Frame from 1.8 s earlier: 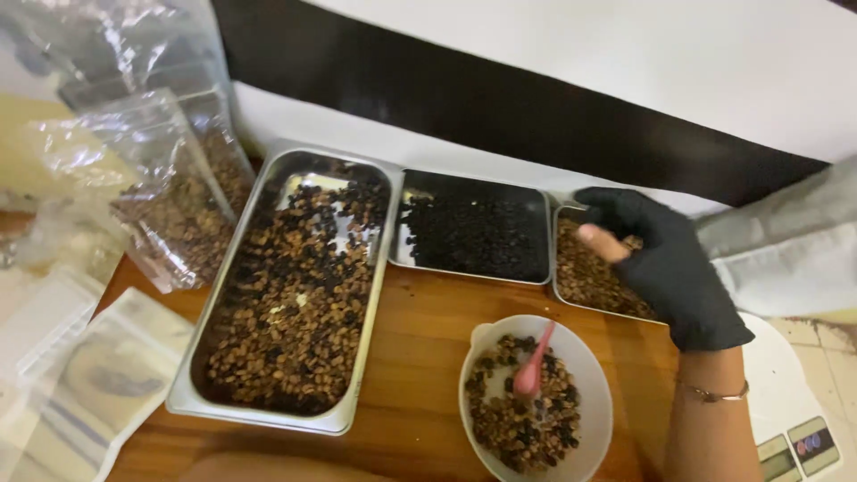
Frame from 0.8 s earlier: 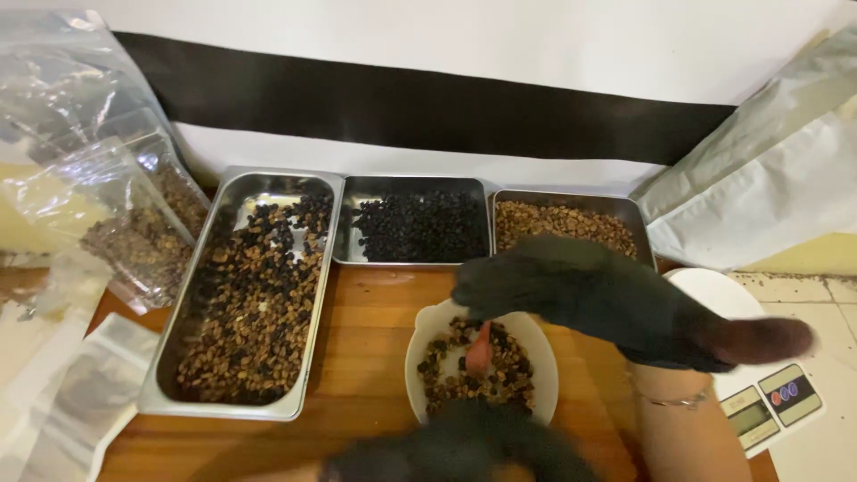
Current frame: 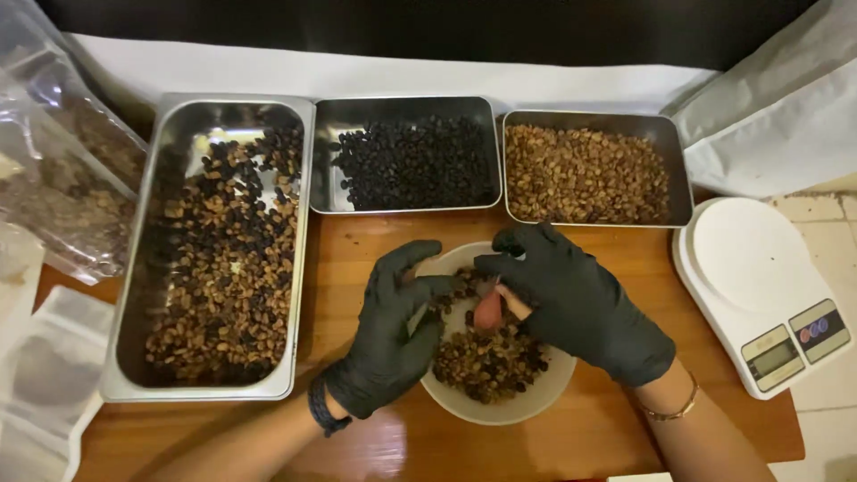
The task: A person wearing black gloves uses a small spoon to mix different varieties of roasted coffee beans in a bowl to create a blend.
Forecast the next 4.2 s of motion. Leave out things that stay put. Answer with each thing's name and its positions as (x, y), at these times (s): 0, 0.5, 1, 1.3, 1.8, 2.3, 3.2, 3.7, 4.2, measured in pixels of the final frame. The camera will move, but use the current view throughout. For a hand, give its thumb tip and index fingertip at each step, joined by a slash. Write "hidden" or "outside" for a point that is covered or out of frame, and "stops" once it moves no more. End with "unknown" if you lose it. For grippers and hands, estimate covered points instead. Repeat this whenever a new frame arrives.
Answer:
small pink spoon: (491, 301) (472, 309) (493, 329) (514, 324) (509, 354) (512, 344) (505, 356) (495, 374) (505, 365)
left hand: (430, 312)/(450, 279) (416, 307)/(439, 261) (418, 318)/(448, 273) (422, 318)/(450, 282) stops
right hand: (501, 284)/(478, 261) (492, 303)/(484, 294) (507, 298)/(499, 306) (517, 291)/(521, 312) (497, 312)/(505, 343) (506, 305)/(513, 327) (497, 309)/(500, 346) (488, 333)/(507, 357) (502, 316)/(511, 342)

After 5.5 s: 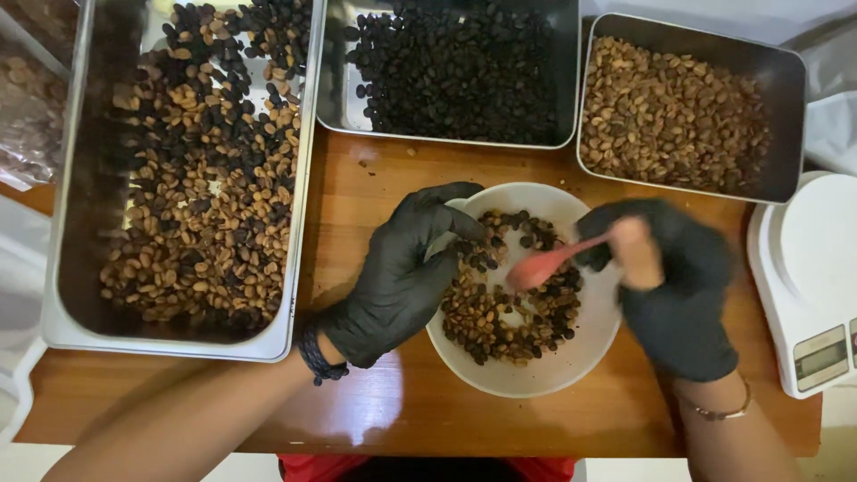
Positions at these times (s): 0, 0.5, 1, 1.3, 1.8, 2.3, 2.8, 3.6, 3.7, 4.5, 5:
small pink spoon: (557, 257) (507, 309) (509, 295) (505, 299) (500, 275) (514, 316) (545, 304) (558, 250) (531, 269) (520, 313) (505, 289)
right hand: (623, 216)/(590, 236) (530, 283)/(528, 299) (542, 276)/(548, 301) (547, 278)/(541, 287) (544, 275)/(532, 264) (528, 285)/(526, 310) (578, 246)/(564, 277) (637, 219)/(628, 264) (578, 244)/(562, 258) (535, 273)/(545, 298) (548, 276)/(542, 285)

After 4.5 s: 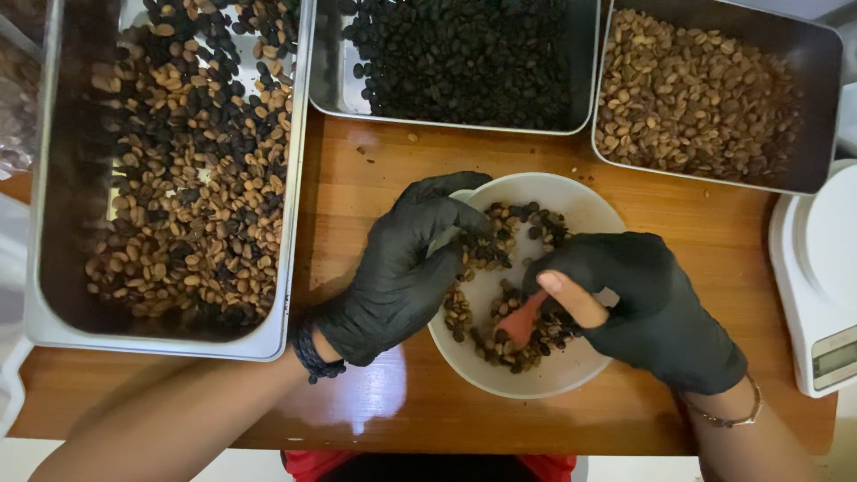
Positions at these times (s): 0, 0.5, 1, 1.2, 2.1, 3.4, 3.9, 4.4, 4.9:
small pink spoon: (528, 312) (512, 286) (520, 312) (527, 310) (682, 153) (583, 238) (553, 301) (559, 280) (583, 272)
right hand: (546, 270)/(555, 295) (559, 273)/(551, 282) (540, 287)/(548, 300) (549, 276)/(561, 303) (799, 156)/(754, 178) (628, 215)/(608, 236) (568, 251)/(597, 299) (580, 247)/(583, 271) (622, 202)/(603, 257)

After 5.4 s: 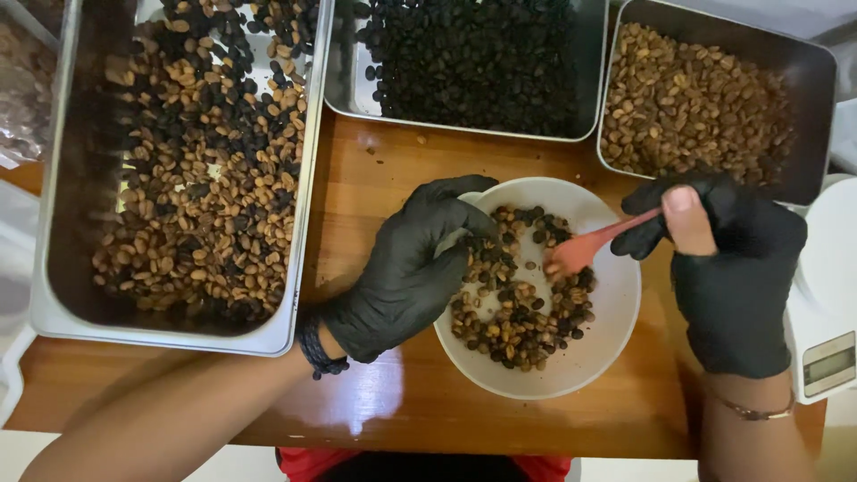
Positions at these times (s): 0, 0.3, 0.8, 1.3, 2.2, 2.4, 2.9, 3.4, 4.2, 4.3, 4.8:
small pink spoon: (596, 240) (593, 236) (546, 281) (558, 269) (577, 245) (572, 249) (559, 275) (724, 170) (494, 285) (491, 295) (538, 271)
right hand: (676, 177)/(686, 191) (666, 180)/(637, 231) (569, 238)/(582, 269) (596, 235)/(629, 277) (630, 197)/(653, 256) (610, 212)/(609, 235) (591, 225)/(620, 273) (802, 142)/(802, 135) (529, 281)/(528, 268) (512, 304)/(517, 297) (559, 259)/(556, 269)

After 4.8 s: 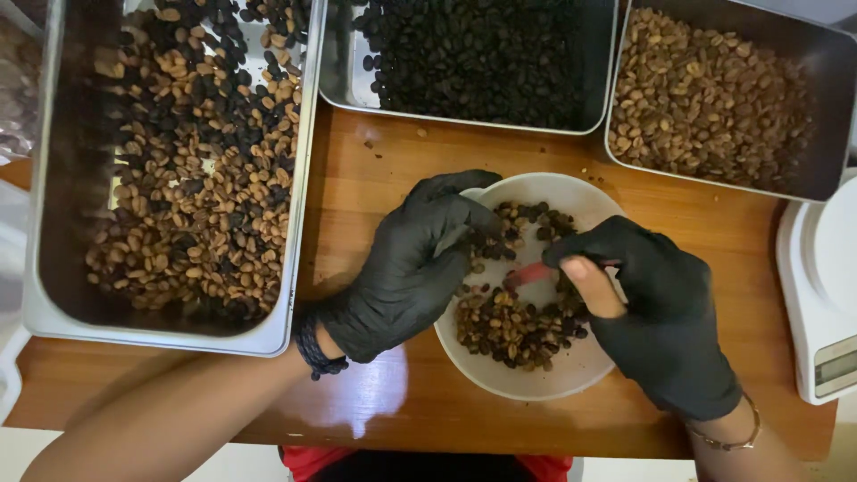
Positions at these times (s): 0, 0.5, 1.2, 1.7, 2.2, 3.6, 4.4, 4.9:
small pink spoon: (541, 270) (534, 289) (544, 278) (519, 280) (512, 311) (540, 297) (543, 328) (538, 311)
right hand: (563, 258)/(560, 268) (546, 269)/(556, 281) (563, 252)/(558, 267) (544, 267)/(537, 262) (531, 294)/(524, 293) (560, 273)/(576, 296) (555, 295)/(554, 317) (550, 281)/(563, 312)

